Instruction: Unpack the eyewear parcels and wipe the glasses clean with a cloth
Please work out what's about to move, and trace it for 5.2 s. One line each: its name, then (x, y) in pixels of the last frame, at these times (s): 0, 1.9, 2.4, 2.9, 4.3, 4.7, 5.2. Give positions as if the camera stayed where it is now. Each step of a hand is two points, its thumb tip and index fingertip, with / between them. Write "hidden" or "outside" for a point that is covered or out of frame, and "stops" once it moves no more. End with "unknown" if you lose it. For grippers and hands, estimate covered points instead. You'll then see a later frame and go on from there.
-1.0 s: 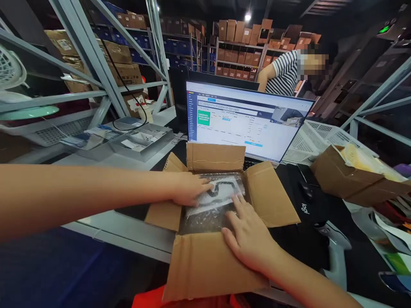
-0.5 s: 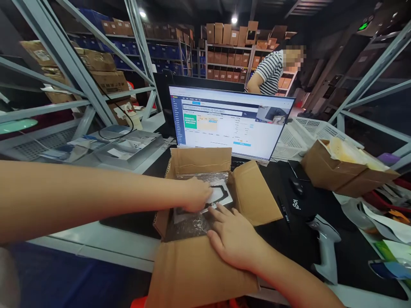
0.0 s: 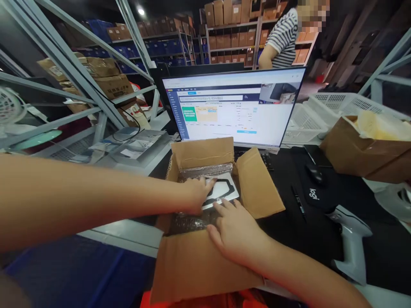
open cardboard shipping box: (209, 218) (130, 205) (122, 192) (107, 167) stops
silver box sleeve with glasses print: (217, 190) hidden hidden (274, 205) (173, 159) (175, 160) (177, 161)
clear bubble wrap: (196, 210) (149, 193) hidden hidden hidden hidden hidden
left hand: (198, 216)/(216, 179) (54, 185)/(62, 184) unknown

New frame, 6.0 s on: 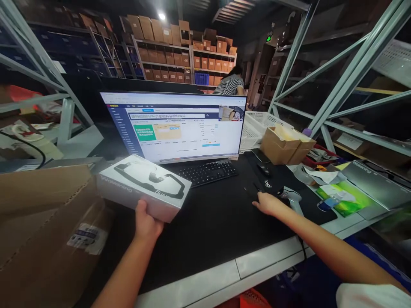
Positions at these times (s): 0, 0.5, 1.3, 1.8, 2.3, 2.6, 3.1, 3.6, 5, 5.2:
silver box sleeve with glasses print: (145, 187) (145, 189) (174, 194) (176, 195) (168, 195) (166, 196) (175, 196) (175, 197) (154, 193) (157, 193)
black utility knife: (249, 193) (231, 187) (209, 218) (212, 219) (220, 224) (223, 222) (232, 223) (232, 207) (235, 202) (229, 194)
left hand: (140, 197)/(150, 192) (138, 198)/(150, 191) (155, 200)/(171, 192) (158, 200)/(173, 195) (164, 210)/(172, 202) (162, 210)/(170, 204) (163, 209)/(175, 203) (172, 212)/(175, 204) (144, 203)/(154, 195) (150, 204)/(156, 194)
right hand: (251, 195)/(253, 193) (235, 190)/(232, 196) (215, 223)/(204, 214) (215, 222)/(205, 214) (218, 216)/(209, 210) (220, 215)/(209, 208) (228, 217)/(213, 216) (238, 202)/(223, 208) (238, 197)/(234, 196) (232, 201)/(227, 188)

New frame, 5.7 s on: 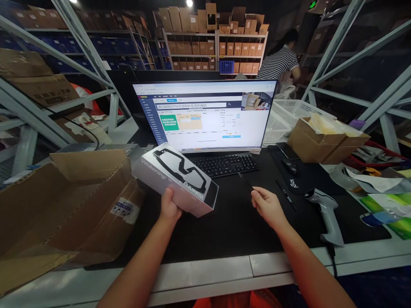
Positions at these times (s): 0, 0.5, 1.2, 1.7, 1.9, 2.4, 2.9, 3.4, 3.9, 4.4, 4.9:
silver box sleeve with glasses print: (175, 179) (189, 184) (153, 170) (175, 198) (163, 204) (160, 197) (171, 192) (159, 191) (135, 200) stops
black inner box with white interior: (211, 194) (222, 201) (236, 213) (256, 206) (254, 209) (254, 208) (254, 209) (253, 208) (254, 207) (241, 207) (256, 212)
black utility knife: (247, 184) (275, 190) stops
left hand: (167, 187)/(175, 181) (179, 192)/(187, 185) (158, 189)/(159, 177) (172, 226)/(147, 191) (167, 217)/(131, 194) (142, 198)/(151, 194) (137, 182)/(147, 179) (135, 190)/(138, 173) (101, 206)/(102, 194) (263, 236)/(270, 219) (245, 233)/(235, 206)
right hand: (252, 189)/(249, 189) (238, 206)/(245, 179) (253, 230)/(253, 200) (270, 219)/(273, 197) (266, 220)/(269, 198) (265, 222)/(276, 198) (267, 223)/(274, 199) (267, 223)/(275, 199) (266, 226)/(285, 198) (256, 224)/(273, 189) (259, 225)/(273, 190)

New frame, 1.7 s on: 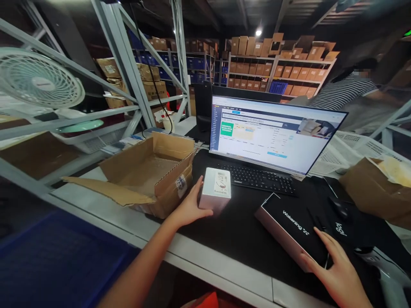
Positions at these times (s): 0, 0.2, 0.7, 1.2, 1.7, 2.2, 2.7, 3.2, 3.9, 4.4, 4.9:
silver box sleeve with glasses print: (216, 190) (208, 190) (210, 184) (216, 183) (208, 179) (194, 178) stops
black inner box with white interior: (292, 229) (288, 231) (288, 230) (288, 231) (288, 229) (288, 229) (282, 220) (295, 232) (274, 206) (262, 196) (262, 196)
black zippered glasses case: hidden hidden hidden hidden hidden hidden hidden (281, 221) (261, 239) (268, 243) (261, 240)
left hand: (212, 211)/(202, 175) (213, 201)/(196, 173) (203, 179)/(209, 178) (203, 165)/(205, 166) (199, 171)/(201, 159) (180, 173)/(182, 166) (303, 257)/(313, 244) (283, 244)/(280, 215) (251, 252)/(271, 221) (269, 268)/(273, 246) (244, 227)/(248, 218)
right hand: (305, 249)/(313, 229) (300, 249)/(307, 228) (299, 250)/(316, 231) (300, 252)/(314, 232) (301, 252)/(315, 232) (298, 255)/(328, 236) (290, 245)/(322, 217) (293, 248)/(320, 219) (286, 231)/(296, 222) (281, 240)/(279, 215) (285, 252)/(282, 230)

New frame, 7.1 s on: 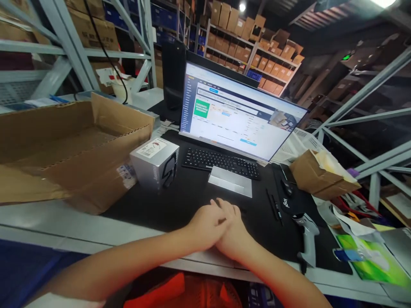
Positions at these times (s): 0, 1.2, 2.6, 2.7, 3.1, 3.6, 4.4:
black zippered glasses case: (228, 216) (249, 219) (235, 217) (236, 210) (243, 206) (246, 207) (254, 208)
glasses in translucent white bag: hidden hidden (233, 214) (249, 208) (293, 196) (279, 193) (268, 197)
left hand: (226, 219)/(218, 229) (227, 218)/(220, 220) (224, 227)/(223, 203) (225, 227)/(224, 202) (217, 236)/(216, 222) (218, 229)/(215, 233) (214, 219)/(212, 221)
right hand: (211, 227)/(212, 202) (255, 212)/(258, 226) (250, 216)/(246, 222) (266, 211)/(257, 209) (301, 200)/(299, 196) (288, 196)/(285, 202) (274, 199)/(271, 202)

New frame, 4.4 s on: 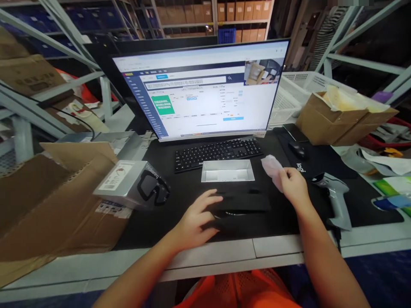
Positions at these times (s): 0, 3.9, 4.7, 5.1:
black zippered glasses case: (239, 210) (226, 157) (234, 161) (230, 161)
glasses in translucent white bag: (274, 170) (275, 181) stops
left hand: (213, 223)/(210, 227) (112, 157)/(131, 161) (228, 174)/(230, 171) (227, 175)/(226, 171)
right hand: (280, 171)/(278, 175) (258, 228)/(261, 219) (261, 233)/(261, 225) (263, 234)/(261, 227)

